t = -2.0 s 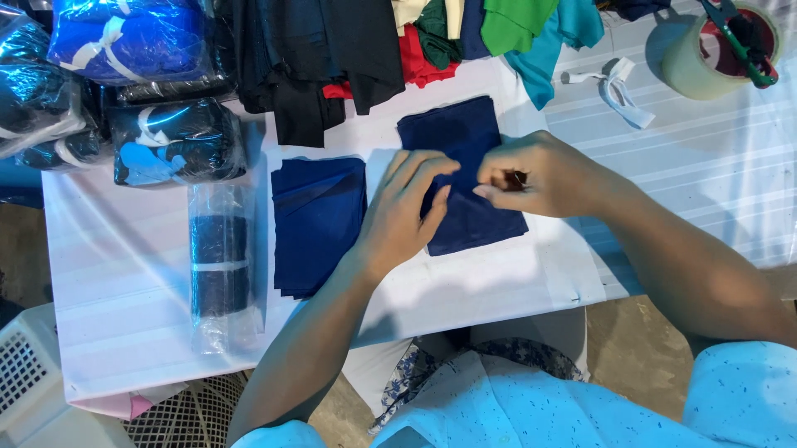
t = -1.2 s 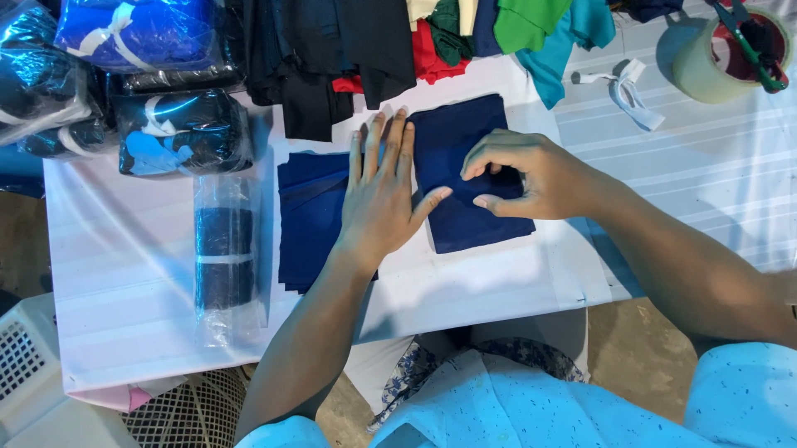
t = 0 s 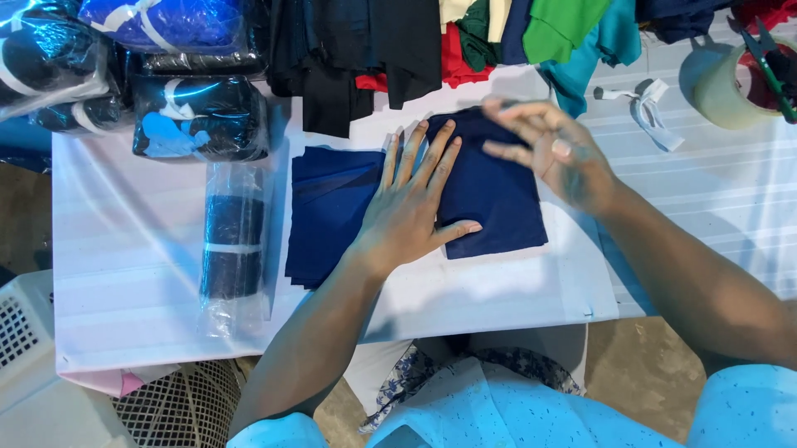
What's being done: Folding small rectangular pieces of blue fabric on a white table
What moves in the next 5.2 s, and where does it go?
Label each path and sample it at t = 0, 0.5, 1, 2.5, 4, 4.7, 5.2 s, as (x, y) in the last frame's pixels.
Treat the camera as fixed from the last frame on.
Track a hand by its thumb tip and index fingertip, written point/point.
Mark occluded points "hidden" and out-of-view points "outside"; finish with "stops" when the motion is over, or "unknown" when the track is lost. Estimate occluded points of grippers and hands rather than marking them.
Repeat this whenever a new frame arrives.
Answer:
navy blue fabric piece: (330, 209) (330, 209) (330, 209) (466, 236) (530, 152) (538, 154) (529, 205)
navy blue fabric piece: hidden hidden hidden hidden (386, 182) (370, 197) (344, 211)
left hand: (483, 223)/(463, 138) (483, 226)/(460, 137) (409, 175)/(389, 136) (451, 197)/(462, 193) (375, 181)/(387, 169) (366, 171)/(378, 161) (485, 220)/(500, 179)
right hand: (559, 149)/(505, 113) (464, 224)/(459, 143) (474, 213)/(472, 127) (463, 278)/(447, 243) (556, 156)/(552, 167) (584, 135)/(581, 145) (538, 158)/(526, 150)

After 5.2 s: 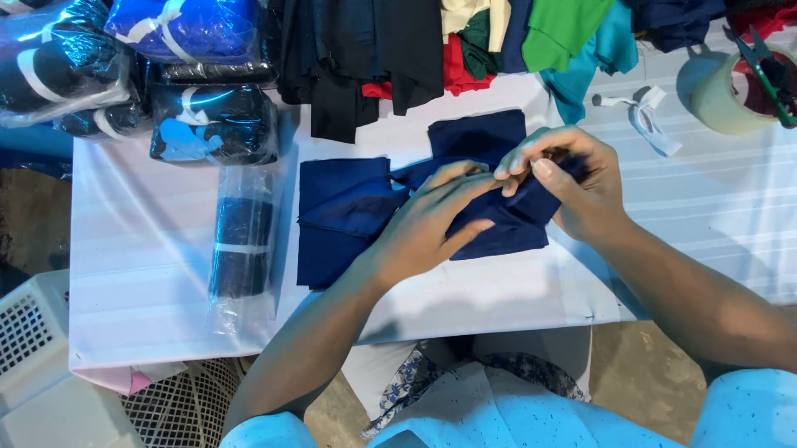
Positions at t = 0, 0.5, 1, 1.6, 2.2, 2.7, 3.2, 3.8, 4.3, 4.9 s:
navy blue fabric piece: (523, 199) (493, 204) (488, 201) (488, 230) (486, 242) (480, 243) (487, 248) (487, 237) stops
left hand: (487, 222)/(500, 181) (473, 193)/(482, 170) (455, 183)/(462, 156) (479, 211)/(485, 200) (468, 211)/(444, 221) (469, 216)/(439, 226) (480, 222)/(471, 216) (464, 212)/(477, 219) (474, 208)/(475, 209) (474, 213)/(483, 211)
right hand: (537, 161)/(526, 153) (501, 197)/(507, 168) (522, 205)/(533, 185) (500, 220)/(509, 210) (490, 218)/(481, 204) (485, 227)/(469, 176) (502, 218)/(492, 199) (505, 213)/(503, 189) (501, 200)/(509, 181) (496, 203)/(487, 186)

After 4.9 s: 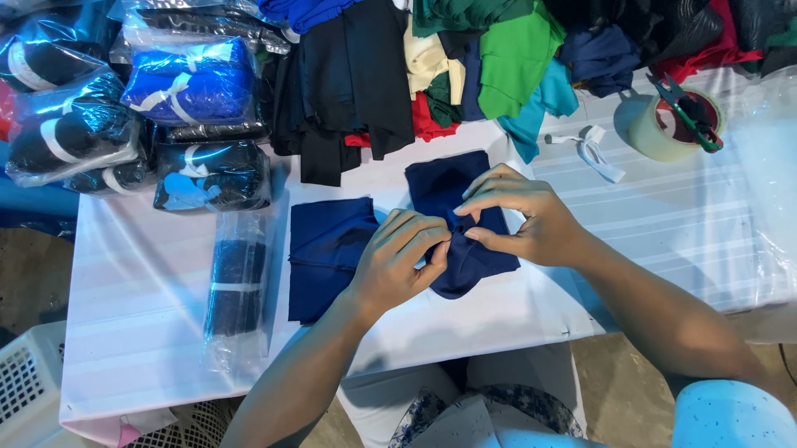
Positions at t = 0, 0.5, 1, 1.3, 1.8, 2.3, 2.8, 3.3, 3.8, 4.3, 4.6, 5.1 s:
navy blue fabric piece: (462, 258) (465, 259) (473, 254) (479, 241) (487, 203) (486, 208) (491, 242) (487, 236) (479, 250) (476, 246) stops
left hand: (448, 240)/(455, 238) (451, 244)/(461, 249) (468, 256)/(463, 254) (463, 260)/(461, 257) (419, 219)/(421, 221) (414, 219)/(421, 208) (459, 249)/(460, 251) (440, 246)/(450, 246) (453, 269)/(449, 263) (447, 242)/(462, 246) (466, 253)/(466, 237) (456, 246)/(458, 242)
right hand: (465, 229)/(455, 215) (474, 227)/(471, 227) (488, 218)/(490, 216) (511, 193)/(510, 197) (557, 168)/(551, 169) (551, 169)/(546, 168) (526, 217)/(519, 220) (546, 196)/(531, 192) (499, 205)/(497, 206) (504, 202)/(502, 202) (504, 202)/(503, 199) (516, 201)/(515, 200)

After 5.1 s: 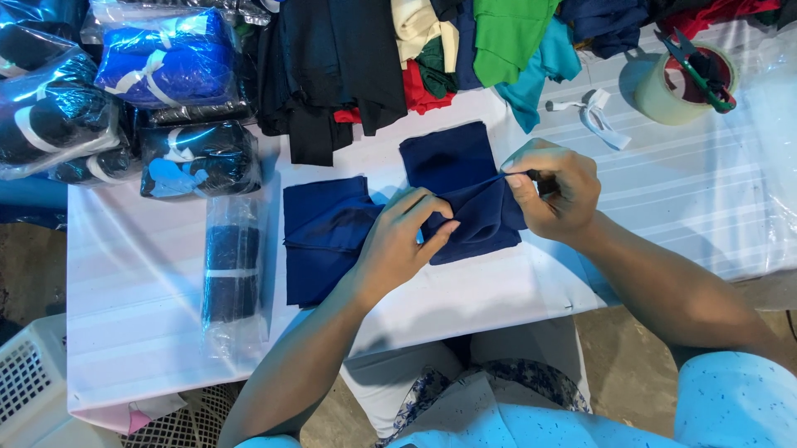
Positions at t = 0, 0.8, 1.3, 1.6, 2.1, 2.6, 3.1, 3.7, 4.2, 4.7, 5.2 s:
navy blue fabric piece: (476, 214) (469, 180) (472, 179) (468, 173) (454, 173) (464, 169) (451, 163) (473, 142) (460, 127) (455, 132) (459, 137)
left hand: (451, 220)/(452, 216) (405, 191)/(406, 192) (411, 196)/(407, 208) (406, 184)/(402, 186) (391, 177)/(398, 165) (392, 181)/(402, 172) (374, 164)/(381, 153) (404, 148)/(403, 151) (430, 125)/(432, 98) (472, 189)/(475, 163) (462, 177)/(469, 173)
right hand: (512, 169)/(511, 168) (535, 133)/(528, 131) (537, 132)/(531, 129) (539, 126)/(532, 126) (535, 125)/(526, 128) (561, 119)/(542, 119) (528, 119)/(523, 108) (556, 78)/(554, 77) (527, 117)/(526, 120) (467, 181)/(477, 155) (470, 200)/(476, 165)

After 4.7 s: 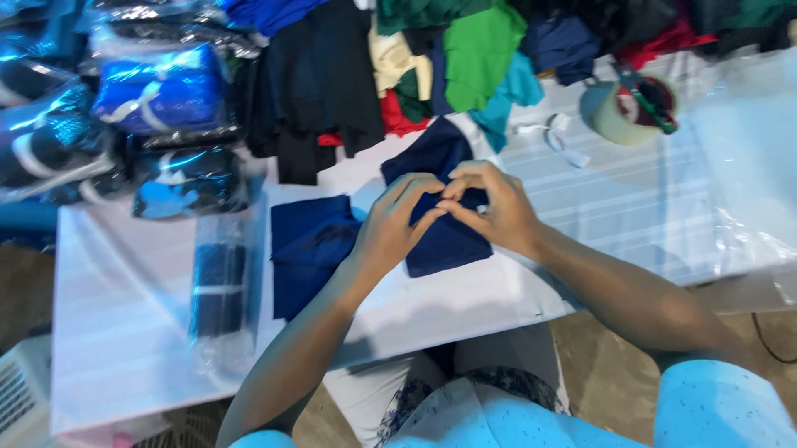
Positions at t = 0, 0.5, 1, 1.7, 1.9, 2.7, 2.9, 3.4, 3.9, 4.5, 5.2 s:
navy blue fabric piece: (430, 156) (434, 160) (435, 162) (446, 212) (439, 211) (423, 178) (424, 192) (432, 205) (425, 209) stops
left hand: (447, 207)/(448, 183) (437, 196)/(442, 192) (428, 191)/(431, 192) (412, 195)/(408, 186) (398, 168)/(396, 151) (393, 223)/(396, 222) (404, 246)/(403, 247) (412, 266)/(415, 267) (405, 236)/(404, 232) (408, 197)/(398, 164) (415, 214)/(404, 162)
right hand: (442, 200)/(450, 176) (445, 217)/(449, 185) (464, 194)/(462, 187) (504, 178)/(501, 174) (491, 158)/(489, 158) (468, 197)/(469, 198) (474, 217)/(477, 219) (487, 238)/(491, 240) (469, 240)/(485, 242) (440, 191)/(438, 165) (414, 244)/(409, 172)

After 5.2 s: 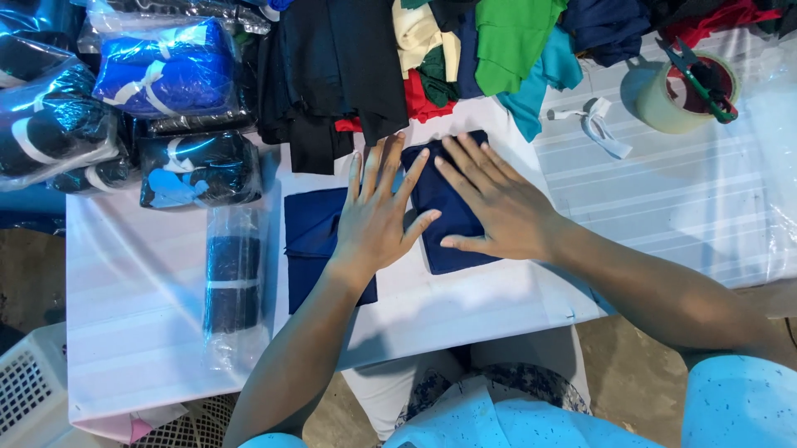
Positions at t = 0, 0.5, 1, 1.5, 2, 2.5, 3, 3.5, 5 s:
navy blue fabric piece: (321, 235) (321, 235) (321, 235) (344, 217) (430, 235) (448, 223) (440, 203) (432, 228) (430, 212)
left hand: (439, 208)/(429, 151) (431, 196)/(431, 153) (383, 191)/(386, 163) (370, 193)/(371, 190) (424, 194)/(434, 203) (412, 183)/(430, 194) (397, 176)/(398, 179) (433, 195)/(431, 188) (353, 173)/(369, 175)
right hand: (439, 240)/(434, 162) (443, 247)/(434, 167) (443, 248)/(439, 157) (447, 217)/(438, 146) (446, 239)/(437, 197) (465, 195)/(473, 206) (477, 171)/(470, 199) (453, 229)/(446, 222) (480, 177)/(476, 158)

